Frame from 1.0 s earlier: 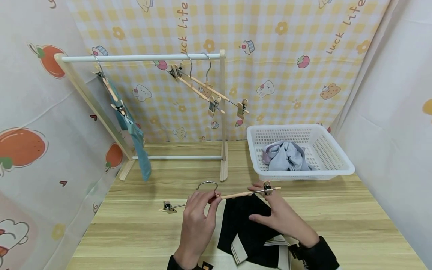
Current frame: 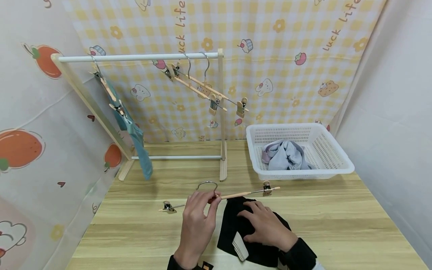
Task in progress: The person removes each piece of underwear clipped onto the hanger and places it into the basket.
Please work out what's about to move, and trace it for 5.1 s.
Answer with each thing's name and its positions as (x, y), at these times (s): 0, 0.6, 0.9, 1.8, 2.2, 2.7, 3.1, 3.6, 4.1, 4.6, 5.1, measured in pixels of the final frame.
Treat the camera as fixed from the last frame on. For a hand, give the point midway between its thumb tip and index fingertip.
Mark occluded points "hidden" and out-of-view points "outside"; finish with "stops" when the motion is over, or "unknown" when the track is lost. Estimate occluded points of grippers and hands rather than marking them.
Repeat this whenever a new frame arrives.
black underwear with beige waistband: (248, 232) (250, 242) (254, 245) (289, 170) (289, 135) (288, 142) (290, 152) stops
right hand: (239, 229) (244, 231) (246, 231) (288, 156) (293, 124) (287, 129) (289, 127) (284, 136) (257, 169) (243, 196) (241, 205)

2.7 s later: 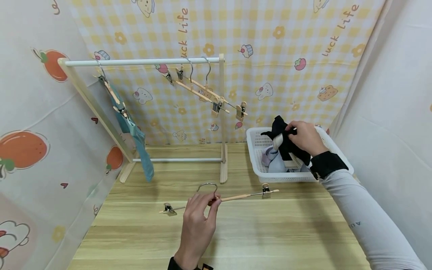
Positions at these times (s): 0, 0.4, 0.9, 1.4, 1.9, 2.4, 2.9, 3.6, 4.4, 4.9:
wooden clip hanger: (219, 200) (220, 200) (220, 201) (220, 201) (221, 200) (220, 201) (214, 198) (195, 141) (167, 90) (170, 91)
black underwear with beige waistband: (286, 144) (288, 154) stops
left hand: (218, 201) (218, 200) (218, 201) (218, 201) (219, 201) (218, 200) (213, 196) (207, 195) stops
right hand: (287, 132) (288, 130) (283, 138) (257, 171) (243, 198) (241, 206) (236, 202) (214, 152) (181, 100) (184, 99)

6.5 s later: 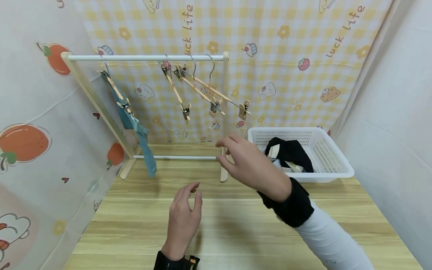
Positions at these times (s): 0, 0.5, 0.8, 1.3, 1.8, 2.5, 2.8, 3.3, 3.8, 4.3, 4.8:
wooden clip hanger: (115, 89) (115, 89) (115, 89) (115, 89) (115, 88) (112, 88) (111, 89) (109, 86) (127, 110) (165, 145) (205, 174)
teal underwear: (140, 132) (140, 132) (140, 132) (140, 132) (139, 133) (131, 133) (129, 134) (126, 135) (128, 159) (150, 181) (194, 193)
left hand: (197, 190) (175, 173) (151, 147) (120, 97) (115, 88) (102, 103) (100, 103) (95, 97) (103, 124) (135, 153) (175, 176)
right hand: (214, 152) (243, 176) (251, 187) (264, 206) (270, 213) (272, 214) (272, 213) (269, 214) (268, 213) (268, 213) (272, 197)

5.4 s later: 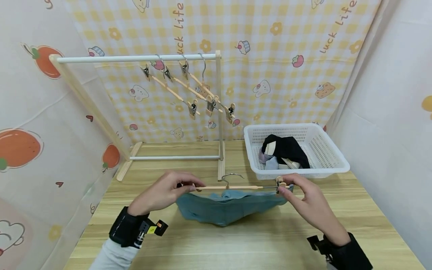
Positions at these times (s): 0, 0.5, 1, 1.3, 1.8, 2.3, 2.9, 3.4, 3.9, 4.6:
wooden clip hanger: (227, 187) (231, 186) (232, 188) (231, 188) (232, 183) (235, 183) (235, 181) (239, 181) (248, 187) (255, 185)
teal underwear: (229, 207) (240, 209) (241, 210) (242, 210) (242, 209) (236, 216) (236, 218) stops
left hand: (198, 188) (201, 188) (201, 190) (209, 193) (210, 186) (214, 186) (214, 185) (218, 185) (225, 191) (218, 184)
right hand: (277, 186) (286, 182) (285, 181) (283, 181) (283, 180) (286, 180) (285, 177) (270, 179) (248, 185) (252, 189)

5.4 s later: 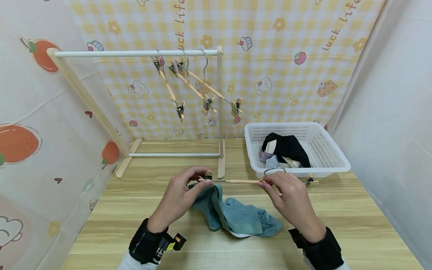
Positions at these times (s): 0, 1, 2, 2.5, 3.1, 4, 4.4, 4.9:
wooden clip hanger: (261, 181) (260, 181) (251, 183) (241, 186) (239, 185) (205, 178) (198, 179) (196, 179)
teal underwear: (233, 214) (234, 221) (234, 221) (234, 221) (234, 221) (234, 221) (222, 216) (223, 214)
left hand: (208, 178) (206, 180) (228, 176) (240, 189) (236, 188) (203, 180) (196, 180) (194, 180)
right hand: (259, 184) (258, 184) (250, 187) (243, 187) (242, 187) (221, 203) (210, 222) (213, 228)

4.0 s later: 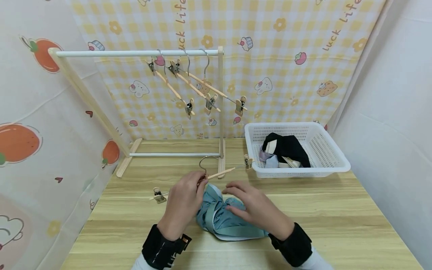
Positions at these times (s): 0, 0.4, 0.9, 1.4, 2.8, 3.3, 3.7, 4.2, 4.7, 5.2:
wooden clip hanger: (205, 178) (199, 178) (197, 178) (196, 179) (195, 180) (194, 180) (194, 180) (191, 180) (175, 176) (153, 166)
teal underwear: (227, 219) (223, 215) (224, 213) (224, 221) (282, 137) (289, 131) (285, 145) stops
left hand: (204, 179) (197, 179) (195, 179) (194, 179) (193, 181) (193, 181) (193, 181) (190, 181) (173, 178) (151, 167)
right hand: (222, 203) (211, 222) (214, 228) (222, 228) (285, 130) (289, 121) (291, 126) (292, 131) (275, 155) (266, 187)

